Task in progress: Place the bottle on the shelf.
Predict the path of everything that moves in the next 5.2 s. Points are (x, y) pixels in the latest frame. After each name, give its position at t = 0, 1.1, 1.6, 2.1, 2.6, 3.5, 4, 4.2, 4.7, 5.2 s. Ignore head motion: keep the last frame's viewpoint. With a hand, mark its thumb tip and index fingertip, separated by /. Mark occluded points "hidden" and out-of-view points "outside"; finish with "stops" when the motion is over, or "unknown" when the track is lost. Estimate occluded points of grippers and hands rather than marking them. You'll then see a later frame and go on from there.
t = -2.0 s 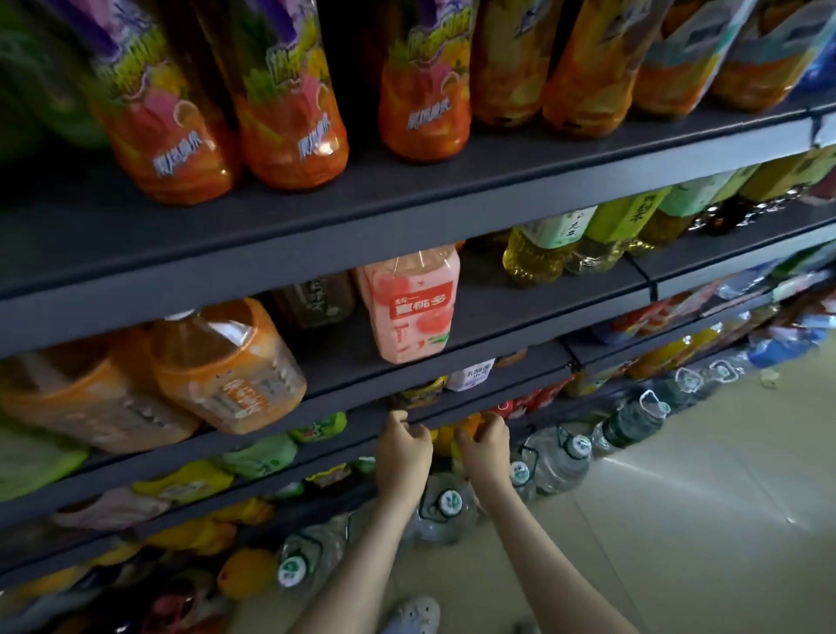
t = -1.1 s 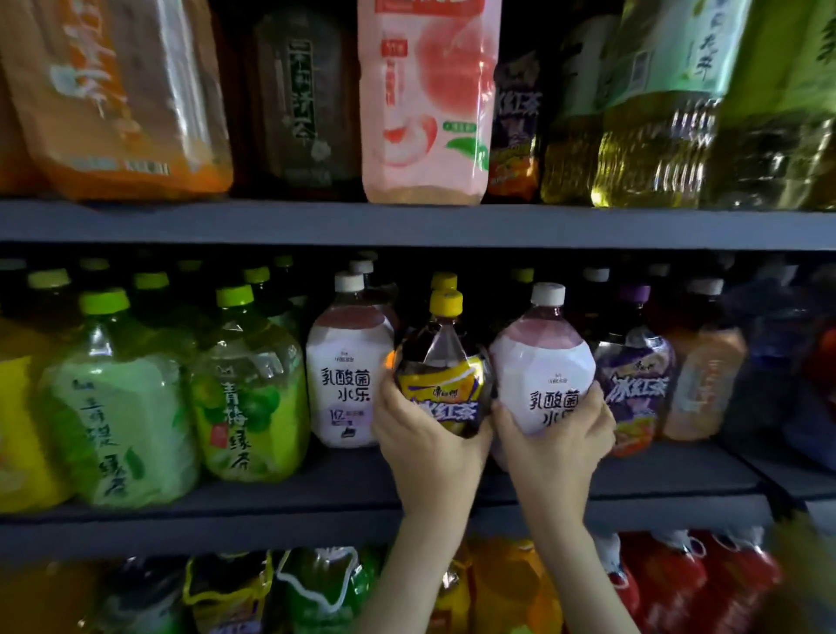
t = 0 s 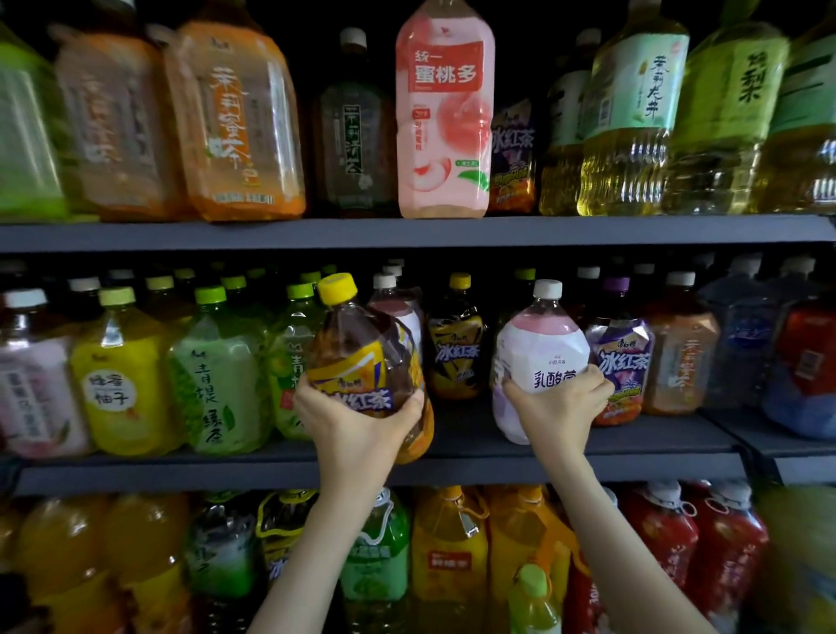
yellow-capped iced tea bottle: (370, 373) hidden (466, 365) stops
white and pink yogurt drink bottle: (541, 363) (446, 385) (393, 371) (391, 371) (383, 373) stops
green plum tea bottle: (298, 366) (298, 366) (298, 366) (298, 366) (314, 363) (326, 429) (566, 392) (550, 380) (547, 359) (541, 352)
left hand: (418, 399)/(322, 366) (390, 390)/(400, 383) (380, 435)/(346, 376) (363, 412)/(342, 376) (335, 330)/(271, 291) (324, 393)/(301, 375) (515, 420)/(511, 387) (534, 413)/(521, 359) (523, 405)/(532, 352) (537, 418)/(535, 347)
right hand: (500, 383)/(579, 371) (402, 414)/(461, 380) (343, 398)/(433, 368) (371, 408)/(428, 370) (358, 385)/(406, 341) (293, 495)/(345, 389) (541, 410)/(586, 367) (534, 399)/(569, 350) (556, 381)/(583, 343) (579, 323)/(646, 294)

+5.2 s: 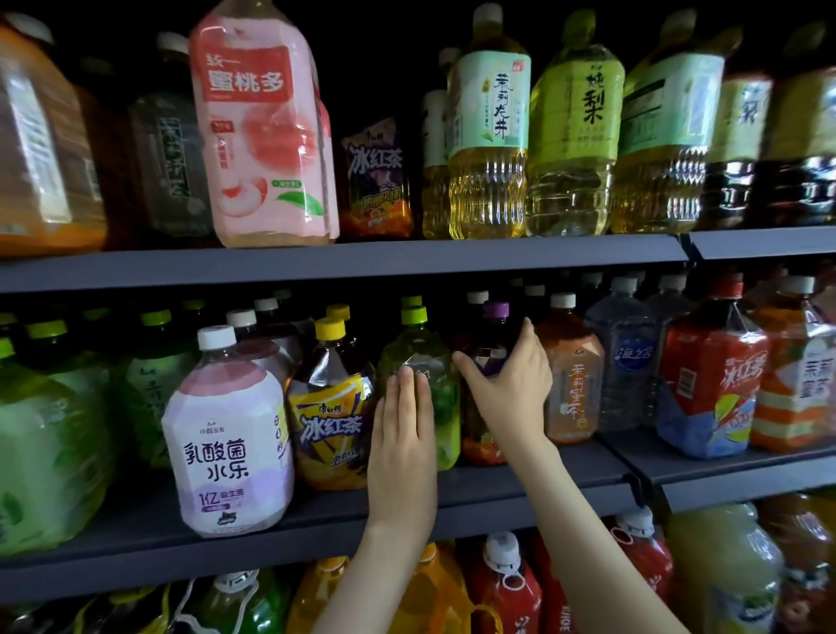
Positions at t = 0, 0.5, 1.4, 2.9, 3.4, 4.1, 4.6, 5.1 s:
green plum tea bottle: (421, 388) (419, 405) stops
purple-capped iced tea bottle: (494, 382) (515, 415) (532, 23) (402, 150) stops
orange jasmine honey tea bottle: (39, 144) (39, 144) (39, 144) (39, 144) outside (602, 251) (632, 405) (589, 403)
left hand: (423, 462)/(415, 383) (540, 454)/(479, 365) outside outside outside (603, 170)/(514, 301) (626, 431)/(583, 402) (584, 425)/(543, 411)
right hand: (459, 354)/(526, 319) (500, 385)/(519, 361) outside outside/(120, 122) outside/(29, 156) (623, 386)/(634, 322) (639, 467)/(648, 441) (619, 439)/(627, 405)

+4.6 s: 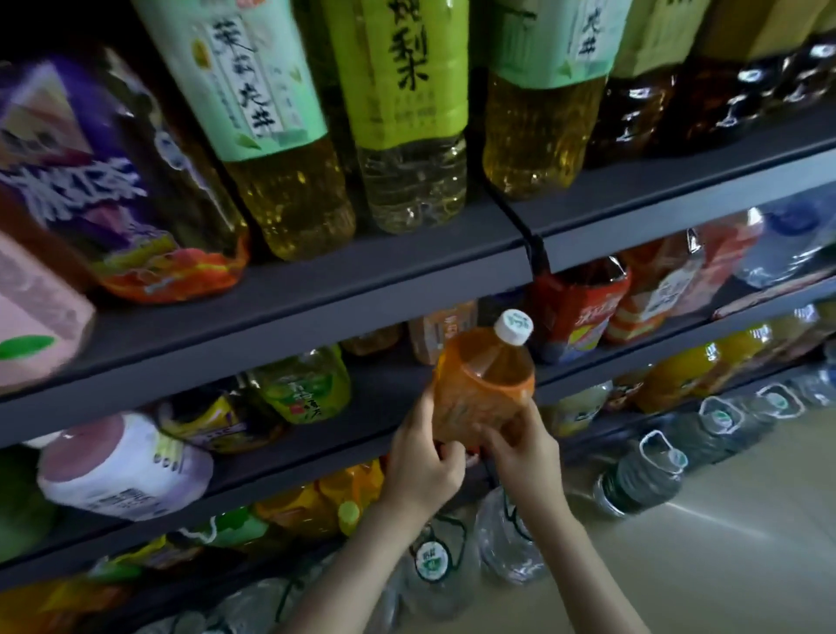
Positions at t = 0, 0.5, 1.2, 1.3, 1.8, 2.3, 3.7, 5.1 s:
orange jasmine honey tea bottle: (481, 382) (456, 358) (453, 364) (453, 364) (453, 364) (453, 364) (453, 364) (457, 370)
orange jasmine honey tea bottle: outside outside outside outside outside outside (371, 406) (374, 356)
left hand: (457, 435)/(442, 378) (445, 388)/(418, 362) outside outside outside outside (429, 438)/(331, 401) (463, 419)/(434, 383)
right hand: (480, 428)/(494, 398) (477, 388)/(494, 346) outside outside outside outside (397, 462)/(411, 388) (552, 353)/(603, 329)

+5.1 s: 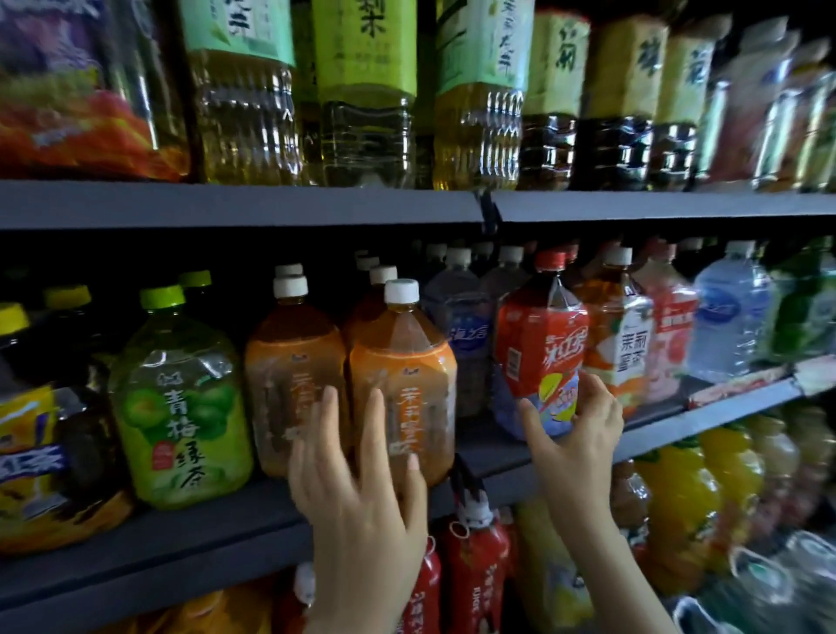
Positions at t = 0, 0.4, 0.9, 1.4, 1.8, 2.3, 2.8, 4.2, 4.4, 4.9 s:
orange jasmine honey tea bottle: (404, 386) (390, 378) (394, 405) stops
orange-and-white striped tea bottle: (617, 333) (617, 333) (626, 335) (612, 336) (626, 339) (669, 346) outside outside outside (833, 312)
clear bottle with blue label: (729, 314) (729, 314) (729, 314) (729, 314) (729, 314) (729, 314) (729, 314) (754, 305) (746, 291) (797, 278)
left hand: (411, 460)/(373, 393) (450, 432)/(436, 368) (572, 389)/(549, 331) (578, 384)/(503, 339) (588, 367)/(545, 320) (680, 372)/(618, 330) outside/(801, 336) (783, 311)/(723, 308) (773, 296)/(711, 277) (835, 286)/(763, 287)
right hand: (523, 403)/(575, 371) (586, 380)/(632, 349) (609, 303)/(647, 256) (586, 341)/(660, 300) (601, 346)/(660, 310) (653, 346)/(716, 311) (824, 290)/outside outside outside outside

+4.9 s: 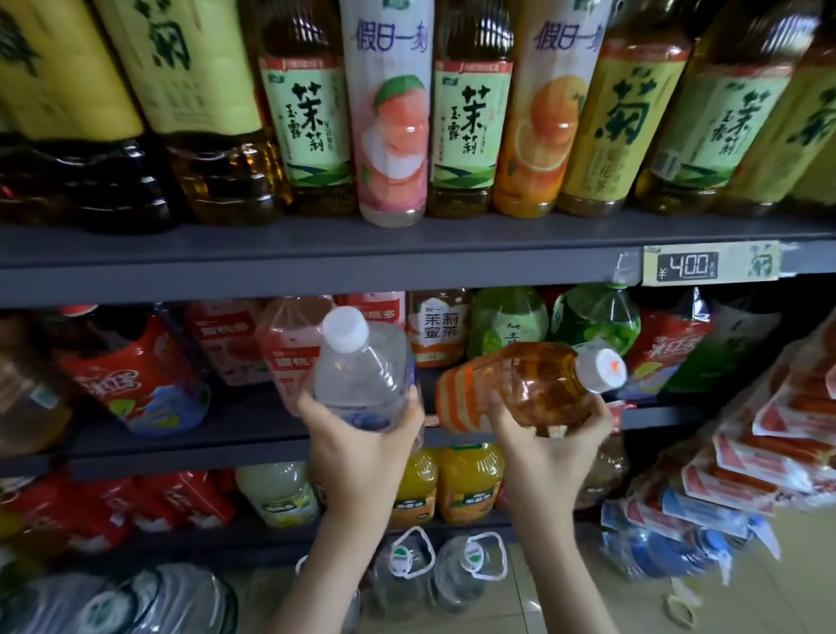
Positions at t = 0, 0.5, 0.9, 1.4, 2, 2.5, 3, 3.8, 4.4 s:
orange-and-white striped tea bottle: (525, 387) (452, 351) (438, 356) (423, 352) stops
red iced tea bottle: (131, 370) (131, 370) (131, 370) (131, 370) (130, 369) (130, 364) (145, 366) (210, 429) (543, 459)
clear bottle with blue label: (362, 373) (294, 395) (258, 406) outside outside outside (36, 362) (54, 380) (54, 380)
left hand: (424, 389)/(329, 370) (347, 420)/(251, 388) (310, 412)/(207, 376) (35, 479)/outside outside (32, 409)/outside (66, 372)/outside (177, 506)/(146, 411) (555, 517)/(520, 441)
right hand: (493, 399)/(574, 379) (408, 343)/(480, 322) (396, 354)/(475, 323) (19, 486)/(32, 449) (49, 392)/(169, 343) (84, 377)/(170, 322) (101, 390)/(165, 330) (198, 465)/(235, 420) (501, 498)/(564, 430)

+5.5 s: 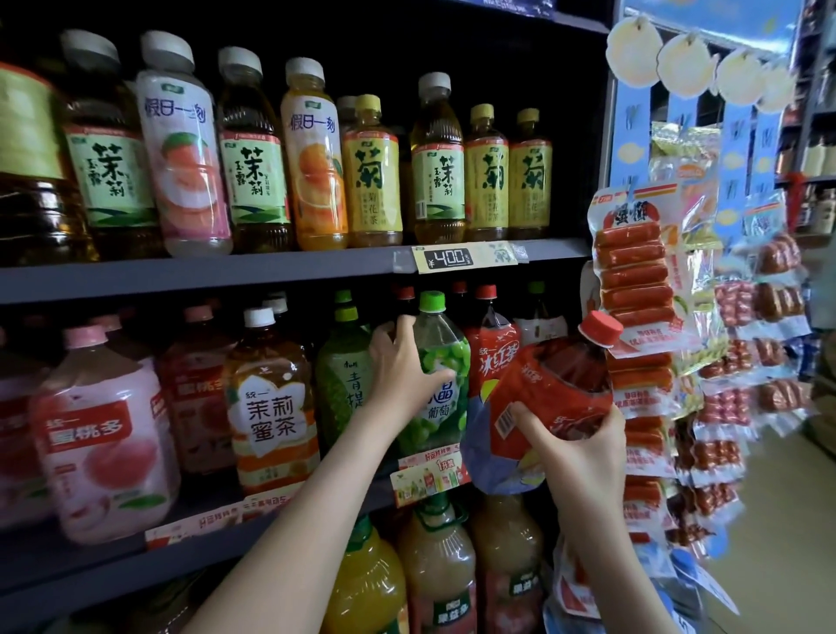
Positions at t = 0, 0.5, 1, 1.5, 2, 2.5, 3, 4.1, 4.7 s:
red iced tea bottle: (546, 405) (516, 378) (441, 363) (427, 369) stops
dark green grape drink bottle: (432, 376) (358, 378) (263, 456) (266, 490) (267, 556) (227, 483) (217, 429) (352, 385) (315, 393)
light green tea bottle: (346, 373) (346, 373) (346, 373) (346, 373) (346, 373) (355, 383) (358, 399) (459, 439) (328, 574)
left hand: (454, 367)/(417, 317) (395, 390)/(324, 328) (276, 429)/(223, 376) (266, 453)/(239, 409) (276, 504)/(263, 462) (241, 448)/(215, 406) (252, 404)/(179, 348) (366, 362)/(314, 322) (336, 597)/(300, 517)
right hand: (512, 407)/(575, 378) (480, 392)/(547, 357) (399, 373)/(467, 344) (409, 377)/(463, 334) (248, 443)/(258, 435) (319, 338)/(366, 291) (354, 329)/(376, 316) (467, 346)/(472, 340) (304, 447)/(316, 452)

